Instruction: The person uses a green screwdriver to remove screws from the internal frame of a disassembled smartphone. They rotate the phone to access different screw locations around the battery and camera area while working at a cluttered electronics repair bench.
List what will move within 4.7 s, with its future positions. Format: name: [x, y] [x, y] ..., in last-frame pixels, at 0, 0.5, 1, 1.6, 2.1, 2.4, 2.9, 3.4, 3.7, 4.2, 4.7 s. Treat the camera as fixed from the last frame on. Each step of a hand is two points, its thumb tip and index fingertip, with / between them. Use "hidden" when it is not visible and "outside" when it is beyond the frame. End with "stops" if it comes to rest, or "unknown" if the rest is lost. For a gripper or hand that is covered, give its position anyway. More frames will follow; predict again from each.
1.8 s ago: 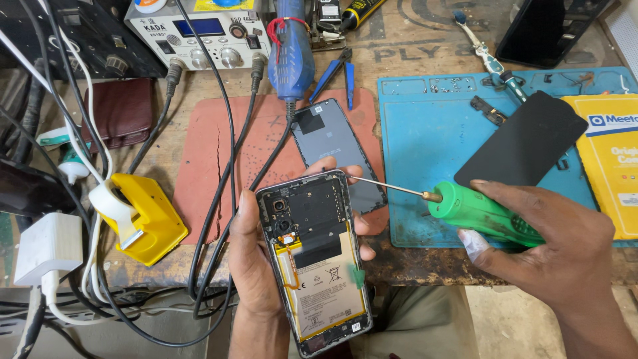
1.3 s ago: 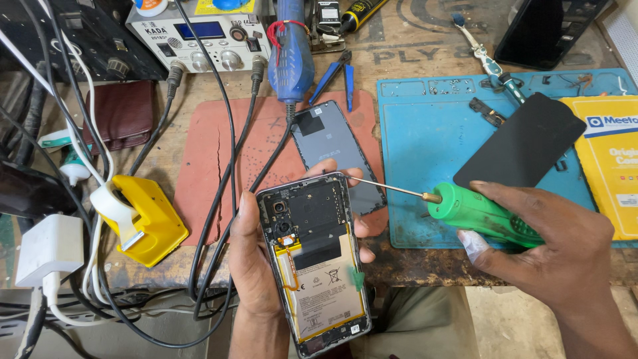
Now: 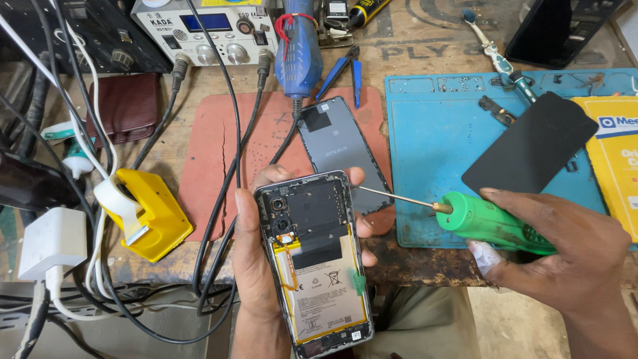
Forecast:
opened smartphone with exposed battery: [314, 263] [310, 251] [314, 249] [314, 250] [315, 250] [316, 252] [316, 253] [318, 254] [318, 254] [315, 263] [311, 242]
green electric screwdriver: [486, 221] [480, 224] [478, 222] [479, 221] [482, 221] [479, 221] [481, 221] [483, 220] [484, 219] [492, 208] [449, 227]
left hand: [235, 194]/[289, 173] [217, 193]/[321, 159] [228, 196]/[326, 162] [223, 199]/[327, 162] [226, 198]/[332, 162] [229, 199]/[335, 163] [232, 199]/[336, 166] [234, 199]/[340, 168] [235, 199]/[339, 169] [233, 211]/[345, 179] [206, 232]/[280, 164]
right hand: [475, 241]/[495, 188] [473, 243]/[487, 191] [472, 242]/[486, 188] [474, 243]/[489, 190] [475, 243]/[490, 189] [473, 244]/[488, 190] [472, 244]/[489, 190] [475, 243]/[491, 189] [477, 240]/[492, 187] [480, 229]/[503, 180] [442, 248]/[465, 199]

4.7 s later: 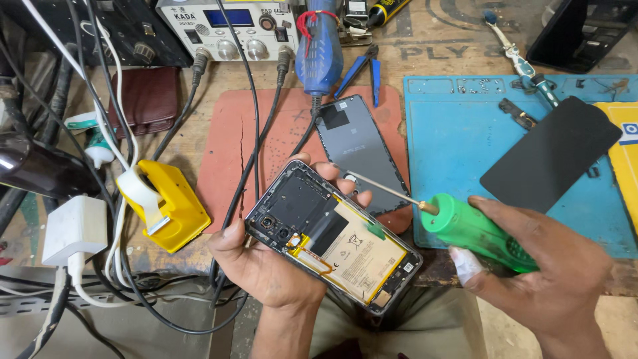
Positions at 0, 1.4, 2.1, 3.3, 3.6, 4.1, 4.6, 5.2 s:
green electric screwdriver: [469, 228] [442, 236] [439, 249] [440, 249] [439, 248] [435, 246] [440, 253] [441, 258]
left hand: [229, 224]/[303, 159] [231, 234]/[298, 157] [231, 234]/[299, 163] [229, 232]/[294, 161] [227, 232]/[295, 160] [229, 231]/[297, 159] [227, 232]/[296, 159] [222, 234]/[290, 162]
right hand: [460, 248]/[486, 201] [434, 263]/[457, 210] [429, 273]/[453, 222] [437, 280]/[460, 230] [434, 277]/[457, 226] [433, 275]/[454, 223] [437, 281]/[457, 231] [439, 287]/[459, 238]

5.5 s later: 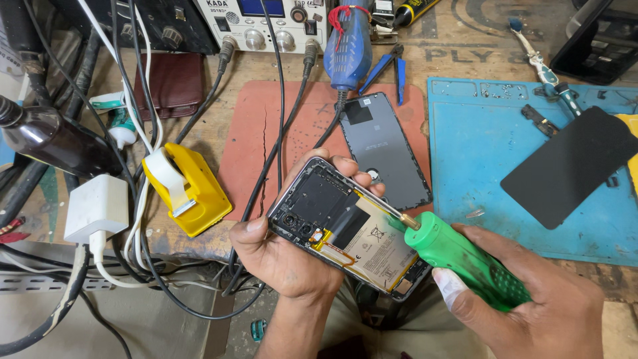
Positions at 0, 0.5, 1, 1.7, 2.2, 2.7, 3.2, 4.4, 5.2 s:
opened smartphone with exposed battery: [353, 228] [346, 231] [348, 228] [350, 229] [351, 231] [356, 234] [355, 233] [364, 233] [363, 241]
green electric screwdriver: [454, 254] [445, 259] [464, 263] [471, 266] [471, 267] [470, 267] [470, 266] [465, 257] [461, 257]
left hand: [253, 220]/[322, 153] [254, 221]/[322, 155] [252, 222]/[320, 156] [250, 215]/[323, 155] [253, 214]/[324, 154] [257, 212]/[334, 160] [256, 217]/[329, 154] [269, 209]/[344, 152] [270, 210]/[342, 140]
right hand: [450, 283]/[473, 237] [440, 290]/[464, 237] [459, 294]/[479, 245] [466, 296]/[486, 250] [466, 300]/[484, 252] [469, 299]/[487, 251] [465, 301]/[475, 253] [465, 287]/[482, 243] [457, 287]/[474, 240]

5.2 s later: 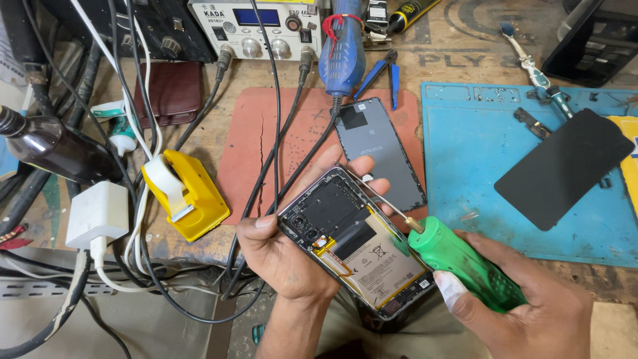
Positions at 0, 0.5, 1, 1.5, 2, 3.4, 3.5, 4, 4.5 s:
opened smartphone with exposed battery: [356, 243] [351, 237] [340, 230] [342, 229] [341, 228] [333, 236] [333, 236] [333, 233] [337, 230]
green electric screwdriver: [455, 258] [455, 262] [459, 266] [485, 275] [500, 282] [507, 283] [493, 289] [491, 289] [439, 259]
left hand: [265, 214]/[335, 146] [253, 216]/[318, 146] [241, 219]/[304, 145] [238, 219]/[296, 143] [235, 216]/[289, 143] [224, 236]/[263, 161] [224, 237]/[265, 164] [226, 236]/[264, 162] [221, 229]/[293, 152]
right hand: [451, 288]/[467, 242] [450, 290]/[467, 244] [448, 293]/[464, 246] [482, 304]/[490, 264] [497, 315]/[497, 268] [519, 310]/[510, 269] [507, 312]/[494, 277] [523, 301]/[460, 265] [458, 271]/[426, 242]

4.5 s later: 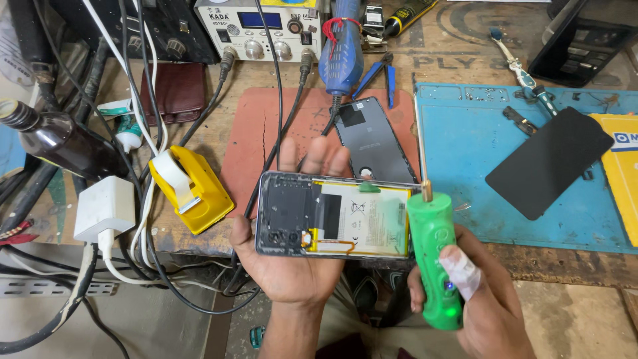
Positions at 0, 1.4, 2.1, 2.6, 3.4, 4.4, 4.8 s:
opened smartphone with exposed battery: [339, 217] [348, 282] [346, 284] [345, 289] [349, 291] [332, 208] [276, 180]
green electric screwdriver: [435, 247] [493, 252] [508, 260] [540, 275] [501, 275] [453, 258] [491, 256]
left hand: [231, 217]/[297, 145] [301, 208]/[394, 187] [304, 256]/[385, 187] [310, 263]/[377, 187] [321, 271]/[391, 202] [305, 216]/[347, 142] [203, 205]/[301, 129]
right hand: [453, 256]/[422, 232] [491, 291]/[501, 222] [498, 294]/[516, 230] [531, 311]/[549, 244] [498, 320]/[510, 246] [475, 287]/[446, 226] [490, 284]/[496, 227]

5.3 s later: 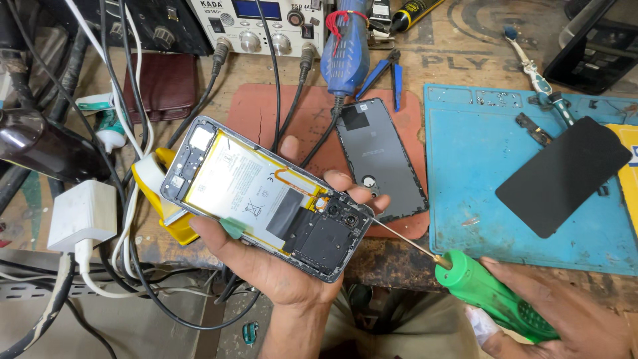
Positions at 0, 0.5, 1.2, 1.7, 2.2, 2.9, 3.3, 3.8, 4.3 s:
opened smartphone with exposed battery: [267, 198] [269, 200] [266, 202] [269, 200] [272, 196] [279, 186] [258, 193] [253, 192] [250, 191]
left hand: [188, 230]/[290, 145] [191, 229]/[302, 144] [189, 236]/[301, 150] [192, 234]/[309, 158] [188, 226]/[297, 140] [198, 204]/[318, 141] [178, 234]/[290, 149] [177, 237]/[299, 149] [176, 238]/[295, 153]
right hand: [483, 319]/[498, 258] [473, 314]/[493, 264] [472, 311]/[495, 262] [475, 310]/[497, 259] [486, 308]/[497, 253] [481, 320]/[496, 262] [475, 324]/[496, 268] [484, 325]/[498, 264] [479, 328]/[499, 268]

